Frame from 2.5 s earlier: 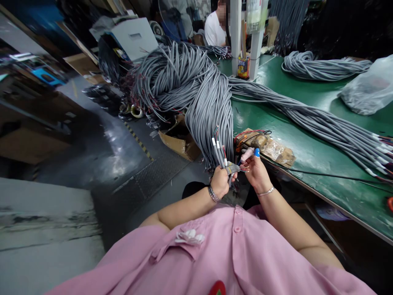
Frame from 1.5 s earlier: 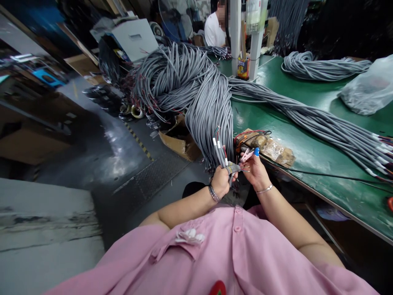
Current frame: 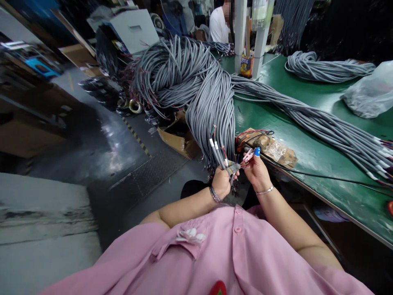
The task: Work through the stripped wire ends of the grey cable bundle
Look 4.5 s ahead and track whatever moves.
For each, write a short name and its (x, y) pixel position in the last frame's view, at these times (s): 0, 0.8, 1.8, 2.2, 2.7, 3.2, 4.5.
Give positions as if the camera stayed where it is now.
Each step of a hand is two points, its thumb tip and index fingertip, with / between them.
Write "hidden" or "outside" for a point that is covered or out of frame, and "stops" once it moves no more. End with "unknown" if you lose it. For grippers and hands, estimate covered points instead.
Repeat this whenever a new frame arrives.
bunch of grey cables with stripped ends: (220, 160) (217, 160) (221, 161) (219, 163) (234, 167) (225, 163) (223, 158)
left hand: (239, 165)/(236, 168) (234, 166)/(233, 168) (239, 166)/(236, 169) (236, 169)/(232, 172) (245, 184)/(240, 185) (242, 172)/(240, 175) (241, 166)/(238, 172)
right hand: (256, 150)/(250, 153) (258, 151)/(251, 154) (258, 151)/(251, 154) (245, 161)/(240, 166) (240, 176)/(240, 177) (246, 173)/(245, 172) (258, 152)/(248, 157)

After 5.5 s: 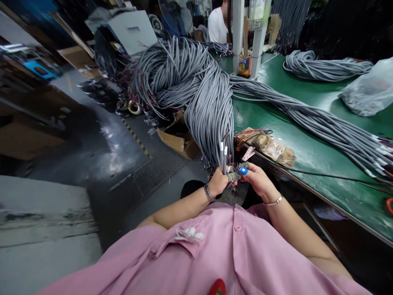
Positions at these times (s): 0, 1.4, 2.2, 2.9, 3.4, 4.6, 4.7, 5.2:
left hand: (240, 174)/(236, 182) (239, 164)/(237, 170) (237, 167)/(236, 171) (238, 166)/(236, 171) (242, 176)/(238, 181) (237, 170)/(234, 177) (236, 170)/(235, 175) (243, 167)/(237, 172)
right hand: (241, 170)/(240, 171) (256, 149)/(247, 154) (256, 150)/(248, 155) (259, 151)/(248, 156) (243, 172)/(243, 173) (249, 166)/(247, 171) (258, 158)/(249, 164) (253, 150)/(249, 156)

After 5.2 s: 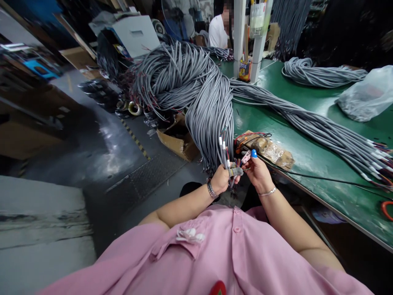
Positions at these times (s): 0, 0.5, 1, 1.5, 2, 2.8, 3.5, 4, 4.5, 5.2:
bunch of grey cables with stripped ends: (225, 160) (223, 161) (222, 159) (223, 161) (220, 161) (219, 163) (224, 180) (199, 172) (218, 178) (210, 182)
left hand: (242, 169)/(237, 174) (240, 171)/(236, 177) (241, 167)/(239, 172) (240, 168)/(236, 173) (239, 166)/(237, 170) (235, 170)/(234, 173) (235, 192)/(236, 176) (216, 190)/(215, 172) (227, 190)/(229, 177) (227, 191)/(231, 180)
right hand: (252, 153)/(248, 158) (260, 152)/(247, 158) (258, 154)/(249, 158) (258, 153)/(248, 158) (255, 153)/(248, 157) (258, 160)/(251, 163) (238, 195)/(237, 185) (230, 198)/(232, 200) unknown

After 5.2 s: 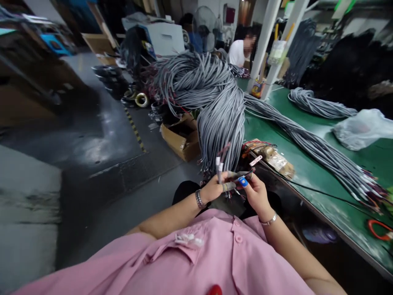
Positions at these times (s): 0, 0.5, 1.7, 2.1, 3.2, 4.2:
bunch of grey cables with stripped ends: (220, 176) (223, 169) (233, 171) (225, 165) stops
left hand: (236, 187)/(240, 178) (237, 176)/(239, 172) (248, 185)/(243, 184) (243, 174)/(239, 179) (241, 179)/(237, 183) (239, 174)/(235, 180)

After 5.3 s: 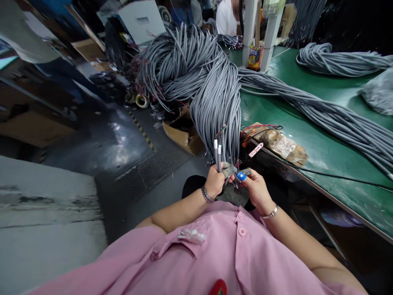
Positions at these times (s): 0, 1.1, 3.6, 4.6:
bunch of grey cables with stripped ends: (219, 161) (222, 160) (245, 166) (234, 149)
left hand: (236, 168)/(232, 175) (239, 167)/(235, 173) (256, 178)/(253, 181) (248, 161)/(246, 166)
right hand: (240, 175)/(241, 177) (243, 169)/(243, 170) (264, 176)/(264, 179) (265, 148)/(256, 154)

